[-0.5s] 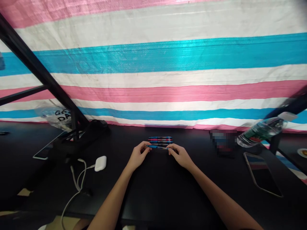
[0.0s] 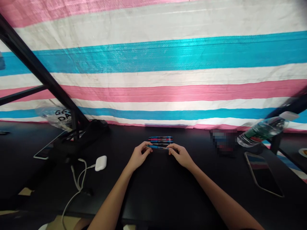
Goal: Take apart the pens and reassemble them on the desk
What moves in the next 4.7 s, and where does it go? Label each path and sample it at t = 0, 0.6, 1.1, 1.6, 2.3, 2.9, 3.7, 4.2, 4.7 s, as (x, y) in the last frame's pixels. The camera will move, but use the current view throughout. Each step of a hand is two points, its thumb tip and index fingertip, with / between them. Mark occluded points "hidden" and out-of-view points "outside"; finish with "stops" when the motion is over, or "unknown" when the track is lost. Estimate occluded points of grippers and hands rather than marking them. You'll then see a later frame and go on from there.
blue pen grip section: (154, 147) (154, 148) (153, 149) (143, 142) (145, 142) stops
clear pen barrel with blue clip: (163, 148) (163, 149) (163, 150) (170, 144) (168, 145) (168, 145) (175, 139) (171, 140) (171, 141)
thin pen ink refill: hidden hidden hidden (155, 144) (158, 147) (162, 150) stops
left hand: (152, 149)/(153, 145) (151, 147)/(151, 151) (151, 145)/(150, 152) (141, 140)/(142, 141) (142, 140)/(143, 141) (143, 141)/(144, 140) (144, 142)/(145, 139) (147, 144)/(145, 141) (145, 143)/(148, 141)
right hand: (169, 149)/(166, 150) (169, 149)/(166, 150) (169, 150)/(166, 150) (175, 144)/(172, 144) (173, 145)/(171, 145) (173, 145)/(171, 145) (179, 140)/(175, 139) (173, 144)/(171, 141) (174, 144)/(173, 143)

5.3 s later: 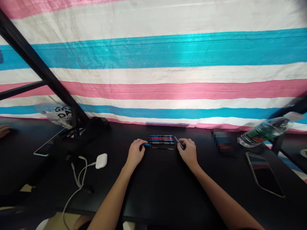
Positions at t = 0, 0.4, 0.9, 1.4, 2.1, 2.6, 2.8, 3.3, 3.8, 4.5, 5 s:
blue pen grip section: (147, 145) (150, 147) (154, 149) (156, 150) (151, 141) (150, 140) (151, 142) (152, 143) (155, 147) stops
clear pen barrel with blue clip: (179, 142) (177, 139) (177, 139) (177, 139) (178, 141) (177, 138) (170, 142) (167, 142) (164, 148) stops
thin pen ink refill: (163, 149) (162, 148) (162, 150) (163, 151) (161, 135) (157, 136) (159, 139) (158, 141) hidden hidden hidden
left hand: (143, 146)/(149, 143) (145, 147)/(152, 145) (151, 149)/(156, 147) (153, 150)/(157, 149) (149, 142)/(152, 141) (149, 142)/(151, 141) (149, 144)/(152, 141) (150, 144)/(152, 142) (153, 147)/(155, 145) (154, 149)/(157, 148) (153, 147)/(154, 149)
right hand: (179, 143)/(178, 142) (170, 150)/(167, 150) (169, 151)/(167, 153) (169, 152)/(166, 153) (181, 142)/(179, 136) (179, 141)/(178, 141) (175, 144)/(172, 143) (175, 144)/(172, 144) (170, 149)/(167, 147) (169, 149)/(167, 151) (170, 146)/(167, 148)

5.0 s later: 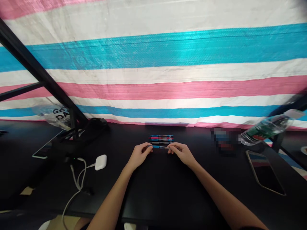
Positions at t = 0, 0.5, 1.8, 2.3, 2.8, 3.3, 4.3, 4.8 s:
blue pen grip section: (155, 147) (156, 147) (156, 147) (155, 146) (152, 143) (154, 145) (155, 152) (156, 155)
clear pen barrel with blue clip: (164, 148) (164, 147) (166, 148) (165, 147) (165, 145) (165, 145) (164, 153) (166, 156)
left hand: (153, 147)/(154, 149) (153, 147)/(154, 144) (152, 146)/(153, 146) (152, 146)/(152, 145) (149, 144)/(149, 142) (150, 146)/(150, 144) (154, 154)/(156, 152) (155, 154)/(155, 153)
right hand: (170, 146)/(167, 148) (170, 146)/(167, 148) (171, 145)/(168, 148) (173, 144)/(169, 145) (178, 145)/(169, 144) (178, 144)/(170, 144) (169, 150)/(166, 153) (172, 147)/(168, 150)

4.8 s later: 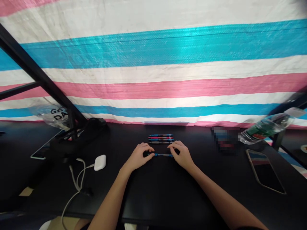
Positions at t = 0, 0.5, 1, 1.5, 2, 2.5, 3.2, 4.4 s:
clear pen barrel with black clip: (165, 142) (165, 143) (164, 146) (164, 144) (164, 144) (165, 143) (164, 144) (171, 141)
left hand: (154, 153)/(155, 153) (149, 147)/(151, 144) (149, 148)/(151, 145) (149, 145)/(150, 149) (150, 145)/(151, 149) (149, 144)/(151, 147) (149, 144)/(150, 149) (146, 141)/(147, 140)
right hand: (171, 147)/(168, 149) (174, 145)/(172, 143) (172, 145)/(170, 146) (172, 143)/(171, 146) (172, 143)/(170, 144) (172, 142)/(171, 144) (172, 142)/(171, 143) (178, 139)/(178, 140)

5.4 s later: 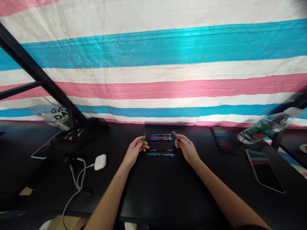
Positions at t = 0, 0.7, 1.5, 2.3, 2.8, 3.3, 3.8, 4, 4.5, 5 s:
gray pen grip section: (144, 138) (147, 139) (146, 139) (146, 142) (148, 143) (149, 142) (150, 143) (150, 143) (152, 145) (151, 141)
clear pen barrel with black clip: (176, 136) (177, 136) (170, 138) (165, 143) stops
thin pen ink refill: (162, 150) (162, 150) (162, 150) (162, 152) (160, 151) (161, 142) (159, 143) (159, 144) (161, 146) (162, 136)
left hand: (144, 141)/(146, 137) (148, 143)/(148, 139) (145, 141)/(149, 139) (143, 142)/(146, 143) (144, 143)/(148, 144) (144, 144)/(147, 142) (145, 145)/(149, 142) (146, 145)/(149, 143) (147, 146)/(150, 145) (147, 144)/(150, 142)
right hand: (180, 139)/(177, 136) (179, 138)/(175, 137) (174, 141)/(171, 140) (169, 150)/(169, 151) (169, 150)/(169, 153) (171, 144)/(171, 146) (170, 145)/(170, 147) (171, 145)/(170, 147) (170, 145)/(170, 147) (176, 140)/(172, 141)

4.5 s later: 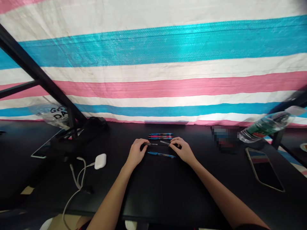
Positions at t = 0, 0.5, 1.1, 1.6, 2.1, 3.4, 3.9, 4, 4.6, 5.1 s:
gray pen grip section: (152, 144) (150, 140) (149, 138) (152, 141) (150, 140) (150, 141) (153, 145) (153, 145) (152, 144) (153, 142)
thin pen ink refill: (161, 145) (162, 135) (155, 133) (159, 137) (159, 139) (156, 141) hidden hidden hidden hidden
right hand: (170, 144)/(170, 147) (176, 140)/(172, 140) (173, 142)/(171, 143) (172, 142)/(170, 142) (175, 140)/(172, 140) (174, 141)/(171, 140) (171, 144)/(167, 143) (170, 145)/(167, 144) (172, 142)/(169, 143) (173, 141)/(170, 142)

